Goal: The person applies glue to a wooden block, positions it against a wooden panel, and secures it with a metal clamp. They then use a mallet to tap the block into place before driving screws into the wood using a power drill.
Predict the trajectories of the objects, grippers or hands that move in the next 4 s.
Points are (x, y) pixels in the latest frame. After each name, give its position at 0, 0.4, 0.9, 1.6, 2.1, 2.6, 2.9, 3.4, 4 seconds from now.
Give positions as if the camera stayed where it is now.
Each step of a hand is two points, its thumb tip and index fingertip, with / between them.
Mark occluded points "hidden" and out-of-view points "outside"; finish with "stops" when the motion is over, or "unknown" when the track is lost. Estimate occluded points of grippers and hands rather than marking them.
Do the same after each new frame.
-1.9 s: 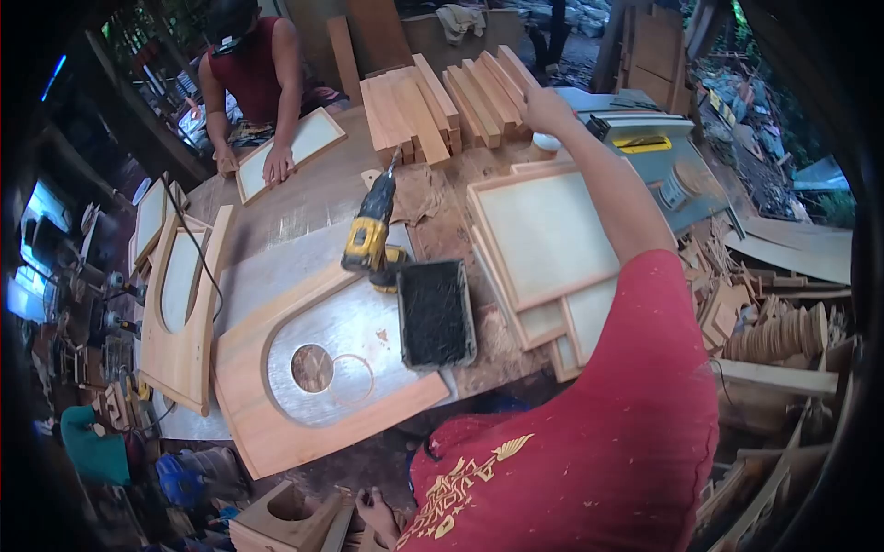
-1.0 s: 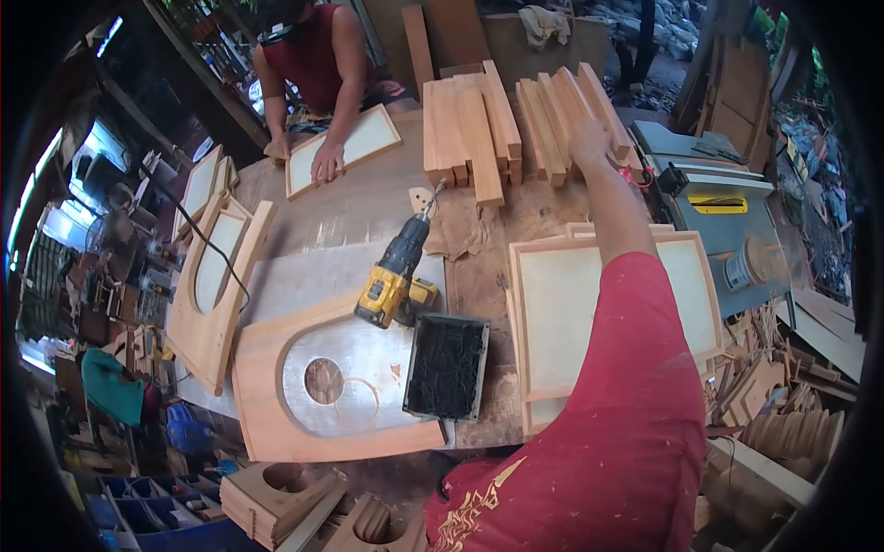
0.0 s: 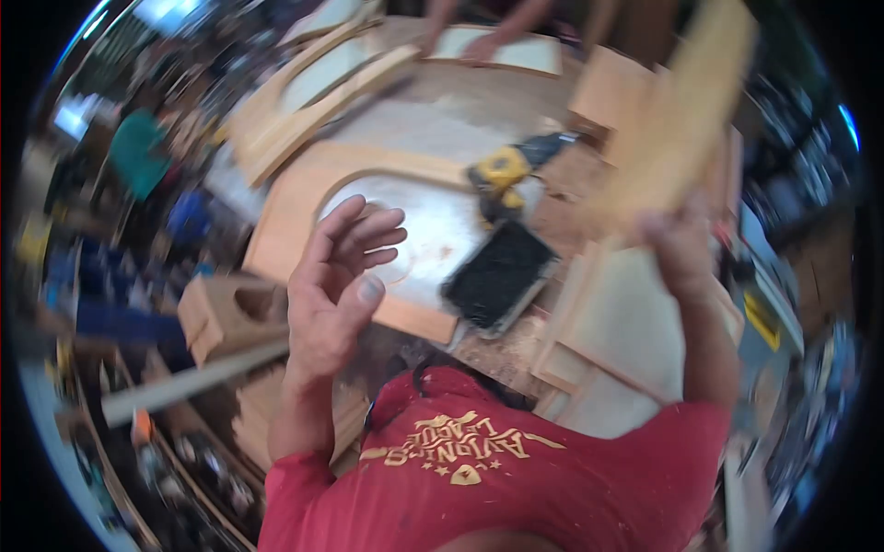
long wooden block: (677, 124) (288, 273) (273, 408) (288, 372) (270, 396) (250, 417) (260, 415) (266, 403) (274, 389)
wood glue bottle with red cap: (718, 235) (718, 235) (663, 262) (295, 378) (193, 436) (177, 461) (178, 444) (181, 436) (186, 428)
left hand: (378, 283)/(356, 196) (296, 291)/(290, 269) (256, 406)/(262, 394) (270, 363)/(277, 358) (254, 392)/(263, 382) (238, 419)/(241, 407) (248, 425)/(251, 408) (252, 410)/(258, 394) (255, 394)/(264, 377)
right hand: (632, 216)/(630, 168) (594, 221)/(590, 188) (684, 234)/(690, 228) (334, 402)/(370, 286) (211, 451)/(219, 379) (198, 463)/(184, 398) (191, 437)/(184, 376) (195, 426)/(190, 363) (206, 426)/(204, 358)

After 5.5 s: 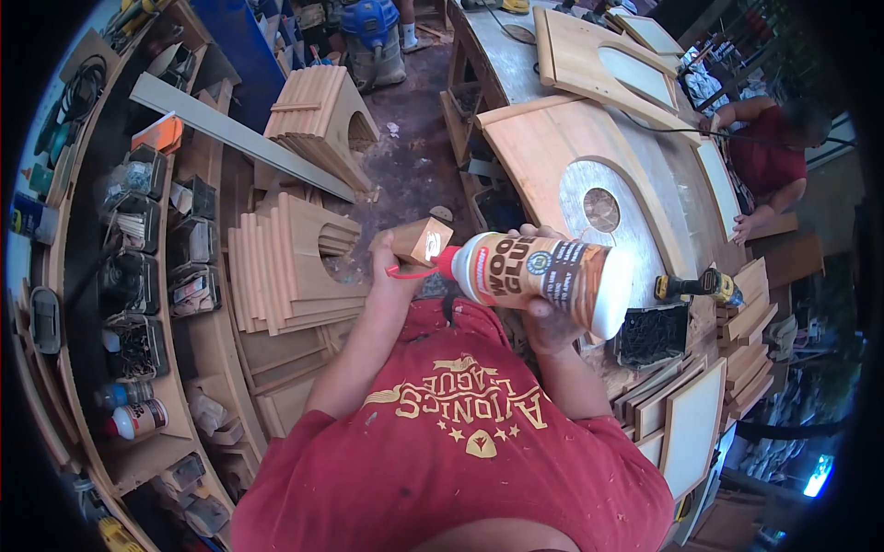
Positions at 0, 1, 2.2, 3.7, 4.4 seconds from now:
long wooden block: (417, 241) (415, 237) (389, 198) (664, 139) (616, 193)
wood glue bottle with red cap: (536, 275) (534, 250) (550, 223) hidden (648, 248)
left hand: (393, 232)/(412, 222) (390, 220)/(411, 212) (379, 177)/(396, 175) (576, 121)/(606, 119) (509, 158)/(540, 142)
right hand: (526, 313)/(545, 224) (543, 272)/(566, 205) (593, 227)/(578, 206) (554, 140)/(570, 138) (531, 157)/(534, 142)

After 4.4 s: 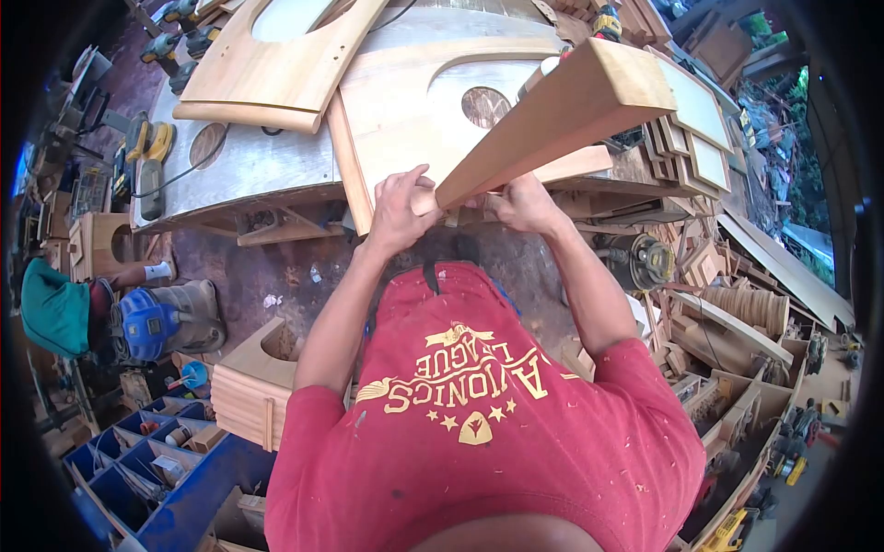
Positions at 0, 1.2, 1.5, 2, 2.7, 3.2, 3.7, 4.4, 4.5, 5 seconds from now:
long wooden block: (552, 117) (544, 107) (526, 106) (414, 117) (336, 264) (360, 299) (417, 320) (375, 314) (364, 303) (422, 291)
left hand: (436, 213)/(427, 168) (436, 210)/(429, 179) (438, 210)/(431, 186) (443, 208)/(437, 184) (442, 209)/(432, 186) (436, 209)/(432, 188) (437, 209)/(434, 185) (429, 215)/(431, 189) (428, 215)/(425, 185) (438, 211)/(431, 189)
right hand: (483, 200)/(466, 191) (469, 198)/(460, 184) (474, 203)/(467, 175) (480, 213)/(474, 178) (481, 207)/(482, 176) (479, 201)/(475, 176) (478, 192)/(475, 174) (478, 199)/(473, 174) (478, 201)/(472, 175) (477, 201)/(468, 180)

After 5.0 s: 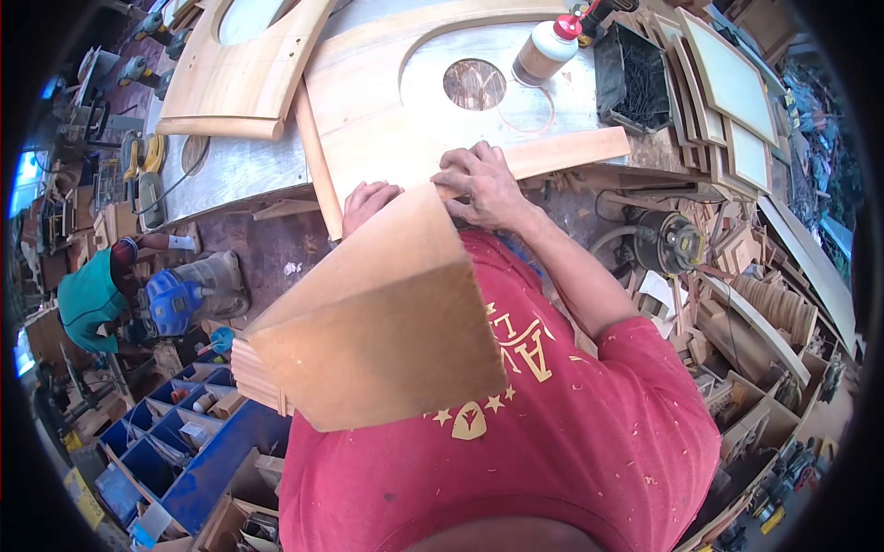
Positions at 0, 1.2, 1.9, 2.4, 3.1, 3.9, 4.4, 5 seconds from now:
long wooden block: (387, 304) (567, 203) (579, 211) (565, 265) (555, 276) (530, 117) (464, 111) (422, 109)
left hand: (408, 216)/(400, 191) (397, 213)/(370, 170) (398, 212)/(362, 164) (398, 212)/(370, 166) (396, 211)/(377, 175) (400, 210)/(383, 172) (402, 214)/(386, 173) (406, 215)/(406, 192)
right hand: (450, 204)/(439, 181) (424, 210)/(417, 182) (425, 209)/(410, 180) (436, 206)/(425, 175) (435, 205)/(423, 177) (444, 208)/(431, 180) (426, 218)/(428, 161) (429, 211)/(432, 162)

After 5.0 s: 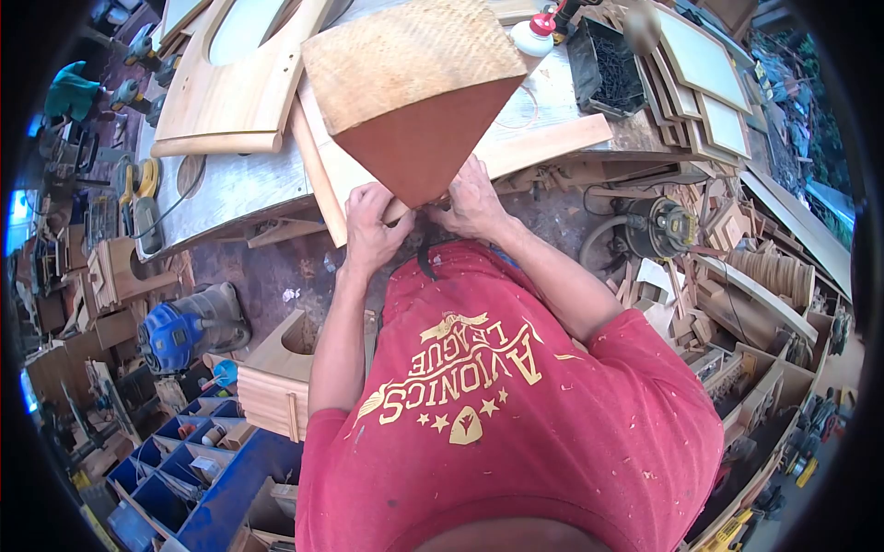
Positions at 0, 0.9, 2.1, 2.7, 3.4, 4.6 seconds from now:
long wooden block: (417, 110) (275, 193) (458, 95) (464, 95) (460, 97) (443, 96)
right hand: (431, 208)/(431, 160) (581, 166)/(550, 175) (448, 203)/(443, 176) (445, 202)/(443, 177) (444, 202)/(443, 178) (426, 209)/(449, 156)

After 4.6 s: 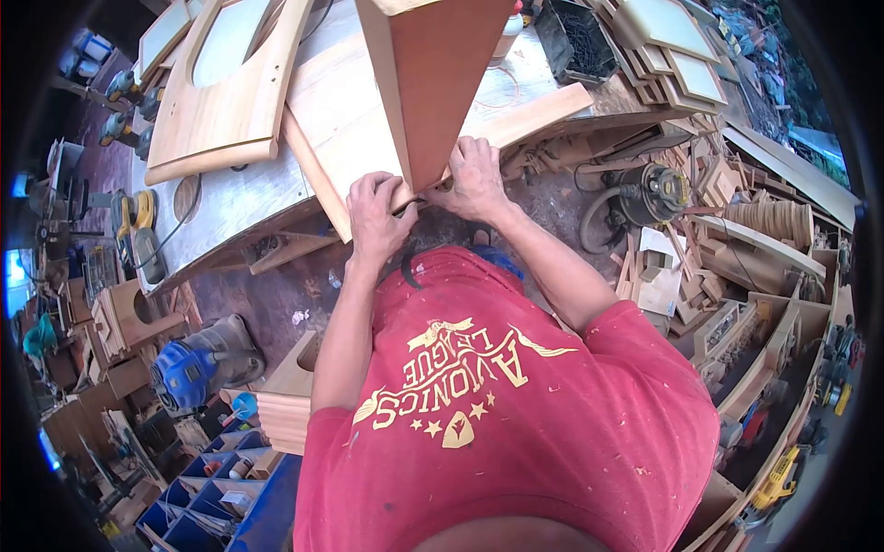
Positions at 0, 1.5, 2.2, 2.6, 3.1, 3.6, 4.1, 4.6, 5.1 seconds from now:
long wooden block: (428, 80) (305, 126) (282, 173) (287, 157) (502, 59) (503, 60) (435, 75) (423, 80) (419, 80)
left hand: (409, 205)/(398, 180) (432, 189)/(423, 173) (422, 192)/(416, 177) (425, 195)/(414, 178) (406, 198)/(390, 173) (404, 198)/(395, 179) stops
right hand: (427, 191)/(442, 136) (532, 211)/(539, 190) (544, 202)/(550, 183) (543, 207)/(550, 187) (487, 183)/(486, 154) (456, 183)/(446, 157) (449, 181)/(436, 158) stops

